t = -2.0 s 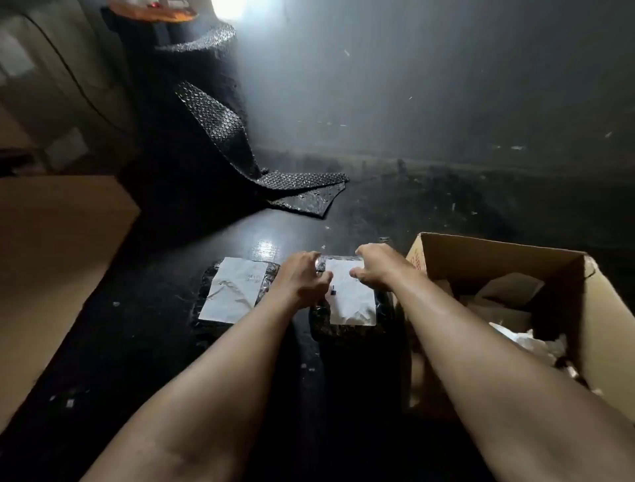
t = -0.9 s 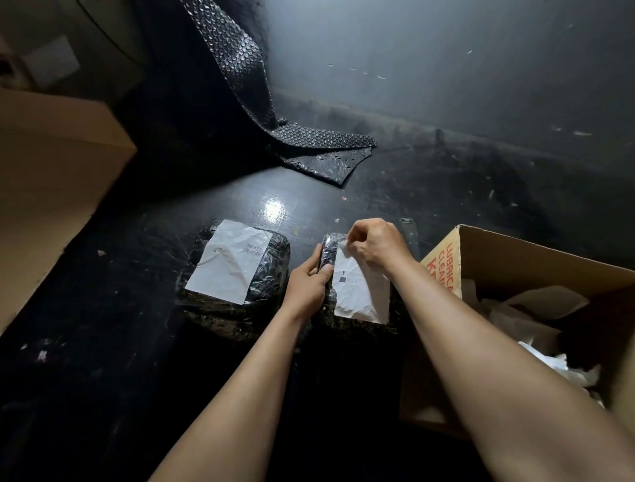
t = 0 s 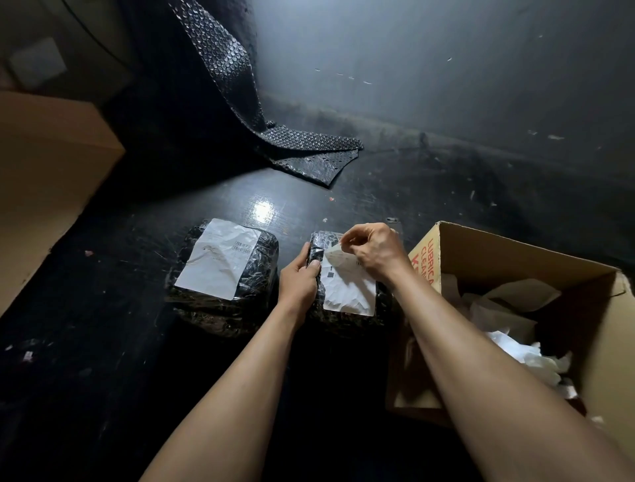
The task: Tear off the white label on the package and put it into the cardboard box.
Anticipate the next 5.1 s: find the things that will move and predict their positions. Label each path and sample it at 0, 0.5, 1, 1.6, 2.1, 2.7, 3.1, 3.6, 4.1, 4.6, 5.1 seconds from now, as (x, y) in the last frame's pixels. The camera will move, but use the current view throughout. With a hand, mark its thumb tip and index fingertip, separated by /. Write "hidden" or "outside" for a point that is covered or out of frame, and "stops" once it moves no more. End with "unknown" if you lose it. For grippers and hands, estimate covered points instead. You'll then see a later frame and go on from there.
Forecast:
white paper label: (348, 281) (350, 281) (350, 282) (350, 281) (351, 285) (354, 286) (357, 286) (357, 288) (361, 288) (385, 264) (460, 262)
left hand: (317, 266)/(309, 248) (317, 266)/(308, 248) (318, 262)/(307, 250) (319, 272)/(307, 255) (322, 270)/(309, 256) (328, 274)/(311, 258) (325, 273)/(309, 257) (325, 283)/(311, 260) (323, 279)/(308, 258) (323, 280)/(308, 258) (355, 282)/(339, 254)
right hand: (348, 249)/(342, 246) (356, 247)/(353, 245) (360, 250)/(354, 246) (364, 243)/(353, 228) (367, 246)/(360, 246) (369, 249)/(362, 249) (376, 249)/(367, 247) (368, 251)/(361, 238) (372, 253)/(370, 251) (397, 241)/(401, 239) (484, 241)/(482, 242)

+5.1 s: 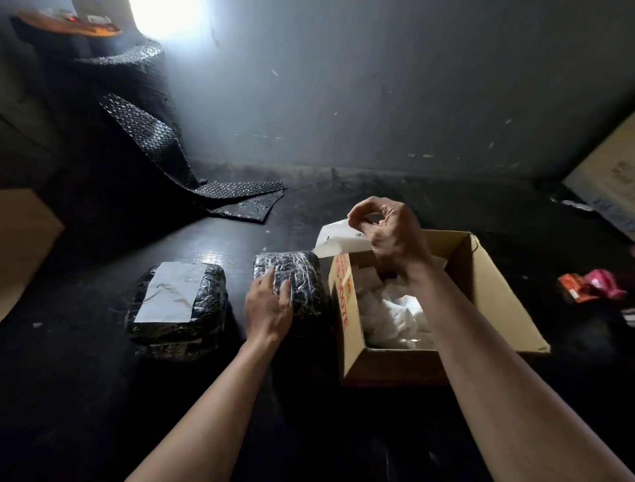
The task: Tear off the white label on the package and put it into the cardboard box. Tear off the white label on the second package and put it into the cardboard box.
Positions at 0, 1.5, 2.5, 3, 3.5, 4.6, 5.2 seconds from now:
white paper label: (342, 238) (388, 274) (385, 268) (379, 277) (379, 277) hidden hidden
left hand: (288, 279)/(273, 263) (365, 293)/(354, 267) (364, 294)/(353, 270) (365, 294)/(353, 271) (370, 296)/(353, 287) (135, 288)/(135, 281) (147, 291)/(149, 272)
right hand: (352, 221)/(350, 222) (396, 266)/(399, 265) (395, 257)/(396, 259) (396, 258)/(394, 260) (382, 267)/(382, 262) (182, 290)/(197, 287) (182, 270)/(187, 265)

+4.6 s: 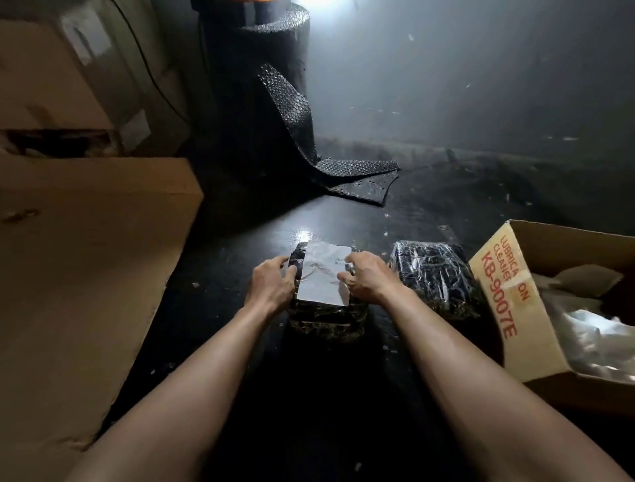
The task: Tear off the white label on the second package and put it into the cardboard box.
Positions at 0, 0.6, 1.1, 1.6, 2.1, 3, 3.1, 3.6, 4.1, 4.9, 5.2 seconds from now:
right hand: (339, 273)/(348, 271) (332, 251)/(331, 247) (323, 246)/(325, 245) (312, 242)/(313, 241) (314, 242)/(313, 243) (318, 248)/(315, 248) (318, 249)/(316, 249) (325, 250)/(320, 247) (329, 262)/(326, 256) stops

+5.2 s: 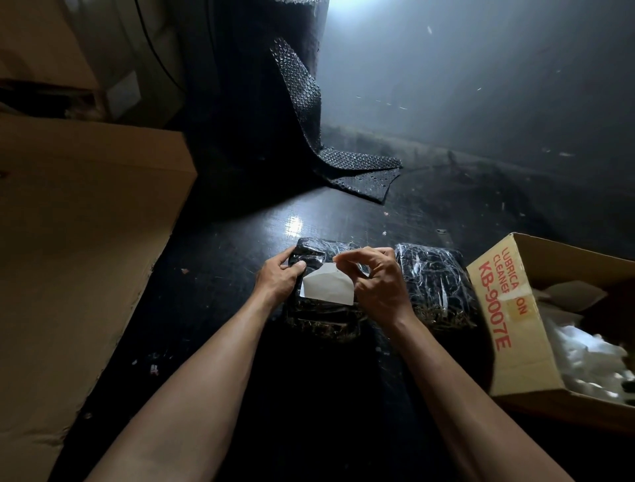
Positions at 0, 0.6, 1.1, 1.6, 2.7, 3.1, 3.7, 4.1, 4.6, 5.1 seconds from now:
white paper label: (328, 283) (327, 283) (330, 286) (344, 281) (362, 256) (404, 272) (571, 290) (613, 306) (585, 314) (576, 304)
left hand: (306, 264)/(297, 248) (301, 282)/(291, 254) (302, 280)/(290, 252) (301, 278)/(290, 253) (314, 286)/(289, 259) (324, 280)/(302, 256) (529, 294)/(516, 282) (561, 327)/(534, 307) (546, 322)/(542, 290) (551, 323)/(548, 290)
right hand: (338, 263)/(334, 256) (333, 260)/(329, 253) (342, 266)/(337, 258) (358, 253)/(357, 246) (385, 236)/(384, 221) (432, 253)/(437, 215) (610, 276)/(615, 278) outside (624, 304)/(619, 305) (615, 303)/(614, 306)

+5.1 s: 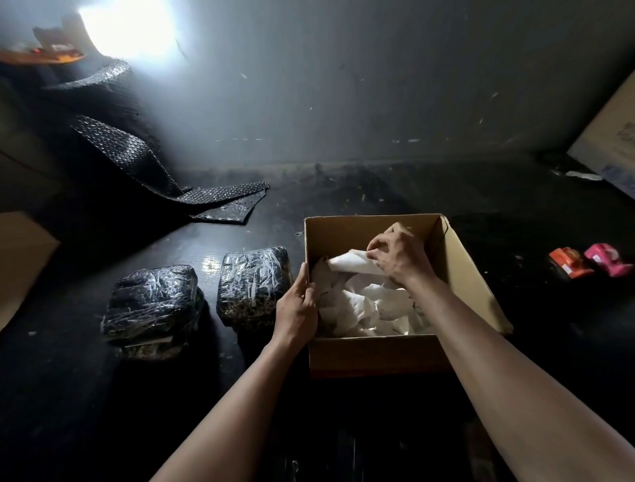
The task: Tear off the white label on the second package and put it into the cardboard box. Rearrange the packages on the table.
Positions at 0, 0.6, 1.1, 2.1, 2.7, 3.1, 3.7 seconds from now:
black plastic-wrapped package: (150, 305) (150, 305) (150, 305) (152, 301) (160, 304) (143, 357) (133, 430)
left hand: (311, 284)/(308, 257) (310, 283)/(305, 259) (317, 281)/(308, 259) (102, 392)/(99, 367) (93, 396)/(93, 366) (88, 404)/(89, 370) (88, 407)/(90, 372)
right hand: (368, 252)/(368, 255) (377, 251)/(376, 248) (348, 256)/(354, 244) (142, 306)/(183, 281) (137, 318)/(194, 294) (130, 386)/(167, 347) (110, 467)/(166, 414)

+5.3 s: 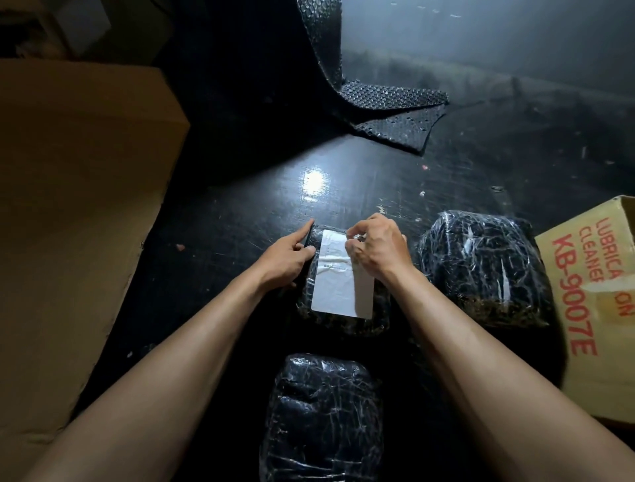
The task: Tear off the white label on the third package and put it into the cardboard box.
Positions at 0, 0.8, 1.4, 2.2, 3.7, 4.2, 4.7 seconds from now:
white paper label: (343, 275) (341, 279) (342, 280) (342, 288) (349, 286) (349, 287) (349, 291)
left hand: (313, 246)/(313, 216) (315, 244)/(319, 222) (321, 248)/(320, 222) (317, 246)/(313, 223) (326, 236)/(317, 217) (326, 259)/(310, 234) (323, 260)/(310, 237)
right hand: (349, 240)/(347, 237) (357, 242)/(354, 242) (343, 240)/(341, 241) (355, 257)/(347, 253) (363, 271)/(355, 260) (359, 268)/(352, 257) (363, 274)/(353, 268)

